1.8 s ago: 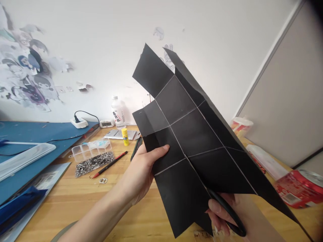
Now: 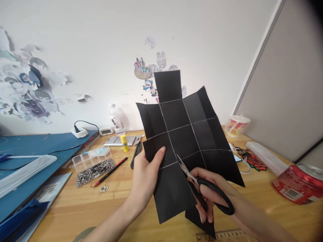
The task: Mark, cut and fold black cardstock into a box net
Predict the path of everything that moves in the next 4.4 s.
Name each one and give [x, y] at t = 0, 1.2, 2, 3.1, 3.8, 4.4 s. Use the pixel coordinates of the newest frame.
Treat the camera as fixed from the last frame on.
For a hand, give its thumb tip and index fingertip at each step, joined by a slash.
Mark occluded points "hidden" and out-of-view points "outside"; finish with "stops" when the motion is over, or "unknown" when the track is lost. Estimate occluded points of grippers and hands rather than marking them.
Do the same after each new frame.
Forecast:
black cardstock sheet with grid lines: [182, 138] [180, 129] [182, 128] [184, 134] [171, 146] [166, 160]
black-handled scissors: [198, 184] [198, 182] [201, 184] [201, 182] [191, 186] [173, 187]
left hand: [165, 147]/[166, 147] [160, 152]/[161, 147] [160, 153]/[161, 146] [164, 153]/[162, 145] [162, 144]/[147, 130] [158, 142]/[152, 140]
right hand: [195, 184]/[191, 187] [190, 188]/[188, 180] [192, 192]/[191, 185] [192, 189]/[192, 184] [190, 192]/[189, 182] [182, 187]/[178, 180]

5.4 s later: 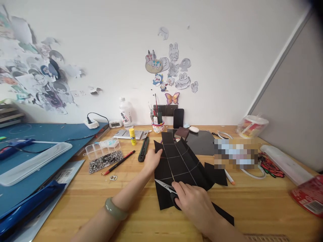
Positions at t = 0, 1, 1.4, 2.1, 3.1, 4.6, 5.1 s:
black cardstock sheet with grid lines: [181, 165] [185, 142] [184, 142] [188, 137] [187, 137] [196, 143] [182, 137]
black-handled scissors: [172, 192] [193, 174] [193, 181] [198, 185] [198, 185] [197, 180] [217, 166]
left hand: [161, 148]/[159, 146] [156, 131]/[161, 129] [151, 131]/[156, 128] [147, 130]/[154, 127] [149, 131]/[155, 126] [156, 135]/[163, 134] [155, 131]/[160, 130]
right hand: [183, 192]/[174, 189] [186, 177]/[186, 175] [193, 182]/[184, 174] [187, 194]/[186, 181] [184, 195]/[189, 182] [184, 187]/[189, 178] unknown

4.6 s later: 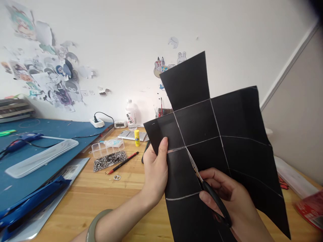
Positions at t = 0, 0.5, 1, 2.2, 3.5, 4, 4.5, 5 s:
black cardstock sheet with grid lines: [204, 148] [189, 142] [208, 162] [174, 140] [172, 137] [173, 136] [175, 137] [178, 138]
black-handled scissors: [205, 184] [223, 172] [234, 165] [236, 173] [214, 196] stops
long black cardstock offcut: hidden [173, 188] [167, 206] stops
left hand: [166, 138]/[172, 137] [164, 134]/[167, 134] [178, 151]/[171, 146] [173, 145]/[167, 127] [170, 143]/[164, 121] [172, 144]/[166, 121] [174, 144]/[168, 121] [178, 146]/[170, 121]

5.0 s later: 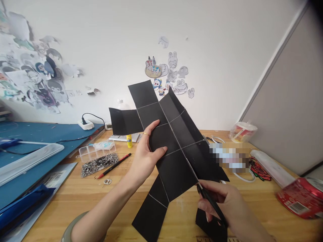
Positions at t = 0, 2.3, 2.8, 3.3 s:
black cardstock sheet with grid lines: [168, 138] [176, 142] [179, 145] [178, 143]
black-handled scissors: [203, 191] [224, 210] [222, 204] [221, 199]
left hand: [167, 145]/[160, 121] [176, 152]/[167, 123] [179, 156]/[172, 125] [177, 153]/[169, 123]
right hand: [191, 203]/[187, 190] [202, 200]/[207, 208] unknown

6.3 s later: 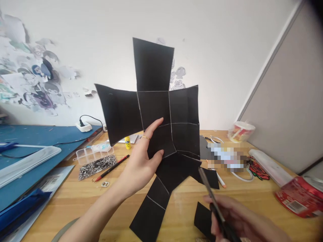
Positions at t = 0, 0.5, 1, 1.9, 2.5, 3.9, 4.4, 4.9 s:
black cardstock sheet with grid lines: [160, 124] [169, 138] [171, 138] [171, 138] [173, 138] [175, 143] [175, 142] [179, 144]
black-handled scissors: hidden [216, 179] [206, 177] [211, 178] [214, 182] hidden [215, 181] [215, 178]
left hand: [162, 148]/[162, 119] [172, 153]/[165, 124] [178, 156]/[167, 127] [180, 159]/[167, 128] [180, 161]/[166, 130] [182, 165]/[169, 131] [183, 167]/[170, 132] [186, 171]/[173, 135]

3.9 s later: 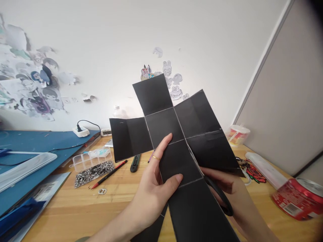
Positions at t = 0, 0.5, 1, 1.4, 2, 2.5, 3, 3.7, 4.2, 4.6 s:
black cardstock sheet with grid lines: [173, 148] [173, 148] [177, 149] [177, 149] [164, 141] [167, 149] [174, 144] [178, 144] [179, 140] [174, 131]
black-handled scissors: hidden [212, 185] [212, 182] [212, 184] [209, 190] [205, 154] [201, 157] [197, 173] [202, 174] [211, 185]
left hand: [180, 170]/[167, 137] [181, 172]/[168, 138] [184, 175]/[171, 140] [183, 177]/[170, 143] [169, 160]/[163, 133] [157, 154]/[161, 135] [172, 166]/[180, 157] [169, 155]/[170, 142] [165, 155]/[168, 142] [159, 154]/[159, 136]

